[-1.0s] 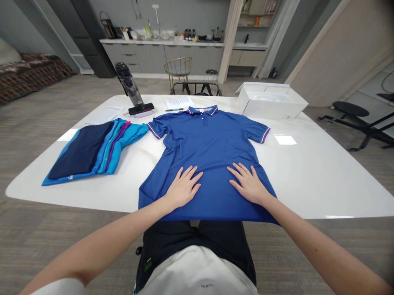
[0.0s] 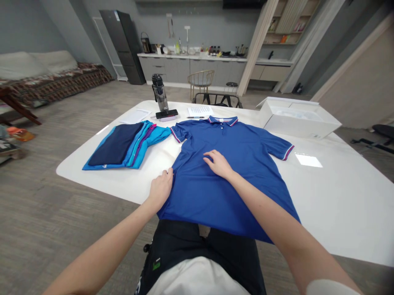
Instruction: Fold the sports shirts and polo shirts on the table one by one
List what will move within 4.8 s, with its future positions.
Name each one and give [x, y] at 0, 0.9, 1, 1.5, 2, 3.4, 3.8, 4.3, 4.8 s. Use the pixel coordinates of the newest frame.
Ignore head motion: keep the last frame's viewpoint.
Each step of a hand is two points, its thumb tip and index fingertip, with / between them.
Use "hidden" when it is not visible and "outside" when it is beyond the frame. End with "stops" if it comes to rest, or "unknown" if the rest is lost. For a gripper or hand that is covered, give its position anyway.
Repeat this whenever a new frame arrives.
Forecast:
royal blue polo shirt with striped trim: [223, 170] [215, 169] [213, 172] [215, 169] [220, 161] [220, 169] stops
left hand: [172, 175]/[171, 173] [180, 129]/[180, 128] [178, 126]/[178, 124] [179, 119]/[177, 119] [170, 114]/[171, 113] [216, 135]/[213, 130] [210, 144]/[207, 137] [210, 149]/[205, 141] [209, 153]/[205, 146]
right hand: [212, 160]/[210, 157] [216, 139]/[216, 139] [229, 137]/[229, 137] [206, 133]/[206, 130] [179, 133]/[179, 129] [236, 136]/[238, 132] [239, 147]/[246, 141] [232, 155]/[235, 147] [233, 160]/[235, 153]

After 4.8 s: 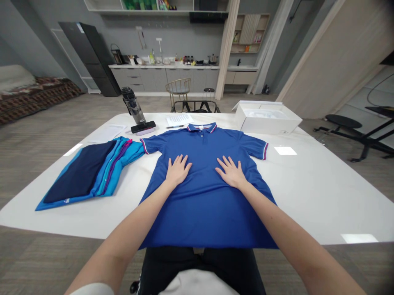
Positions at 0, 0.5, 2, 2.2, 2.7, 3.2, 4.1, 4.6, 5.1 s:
left hand: [191, 163]/[188, 156] [197, 199]/[199, 184] [208, 169]/[207, 159] [209, 156]/[207, 148] [217, 147]/[216, 140] [234, 131]/[234, 129] [208, 124]/[212, 132] [198, 137]/[199, 133] [185, 132]/[183, 129]
right hand: [217, 167]/[218, 159] [226, 199]/[226, 182] [214, 164]/[215, 157] [220, 151]/[221, 145] [234, 144]/[234, 141] [262, 141]/[264, 142] [206, 115]/[207, 117] [221, 131]/[221, 132] [212, 127]/[212, 126]

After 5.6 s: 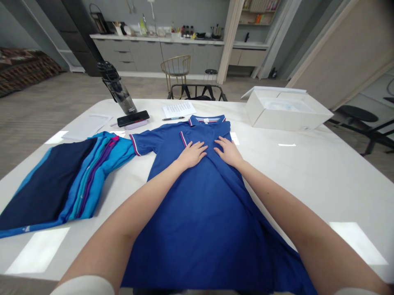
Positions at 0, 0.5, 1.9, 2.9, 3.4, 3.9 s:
royal blue polo shirt with striped trim: [201, 187] [200, 182] [199, 179] [196, 180] [198, 182] [198, 187]
left hand: [206, 153]/[208, 147] [219, 173]/[221, 172] [257, 224]/[257, 222] [215, 241]/[221, 232] [205, 190]/[207, 188] [201, 145]/[199, 140]
right hand: [215, 148]/[215, 141] [231, 190]/[231, 186] [298, 279]/[299, 273] [225, 252]/[223, 242] [221, 207]/[222, 204] [210, 166]/[210, 165]

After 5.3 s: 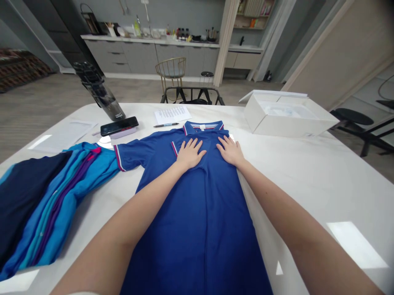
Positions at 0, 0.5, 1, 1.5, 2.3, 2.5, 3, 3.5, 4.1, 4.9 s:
left hand: [206, 151]/[203, 142] [201, 162]/[199, 152] [196, 160]/[195, 158] [203, 191]/[201, 171] [145, 161]/[151, 156] [133, 143]/[137, 140] [128, 142]/[131, 142] [173, 126]/[171, 130] [182, 140]/[192, 133] [190, 128]/[189, 124]
right hand: [217, 145]/[218, 138] [220, 158]/[220, 150] [234, 168]/[228, 161] [224, 186]/[227, 168] [173, 162]/[174, 160] [158, 143]/[158, 141] [158, 133]/[158, 133] [179, 125]/[177, 123] [204, 152]/[210, 152] [222, 135]/[226, 134]

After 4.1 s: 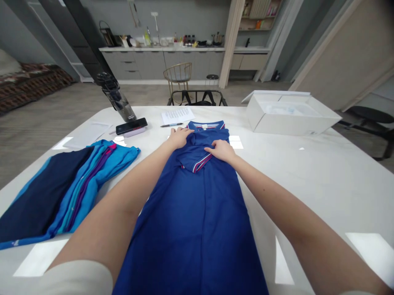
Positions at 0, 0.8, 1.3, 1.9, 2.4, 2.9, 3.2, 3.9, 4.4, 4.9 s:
royal blue polo shirt with striped trim: [198, 193] [205, 193] [204, 196] [203, 192] [203, 197] [207, 199] stops
left hand: [185, 138]/[194, 131] [193, 127]/[192, 123] [202, 155]/[205, 149] [188, 204]/[191, 198] [175, 253]/[170, 244] outside/[168, 281] outside outside outside outside
right hand: [205, 148]/[211, 149] [222, 133]/[226, 132] [224, 143]/[225, 139] [201, 199]/[197, 198] [190, 236]/[181, 225] [198, 247]/[194, 243] [193, 283]/[188, 277] [201, 290]/[198, 285] [209, 284]/[209, 281] outside/[209, 293]

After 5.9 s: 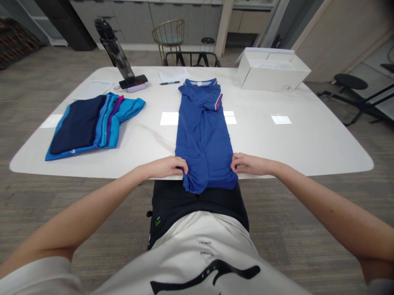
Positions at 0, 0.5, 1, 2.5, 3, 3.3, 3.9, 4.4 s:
royal blue polo shirt with striped trim: [203, 131] [202, 118] [204, 117] [203, 112] [203, 107] [203, 95] [202, 105] [202, 107]
left hand: [185, 172]/[186, 176] [190, 134]/[191, 128] [191, 112]/[192, 113] [190, 96]/[187, 97] [185, 82]/[184, 81] [184, 60]/[182, 61] [186, 73]/[183, 65] [202, 90]/[200, 87]
right hand: [233, 171]/[235, 174] [227, 134]/[222, 130] [227, 121]/[226, 124] [218, 95]/[221, 101] [221, 88]/[222, 92] [224, 63]/[222, 68] [218, 76]/[218, 76] [202, 87]/[204, 84]

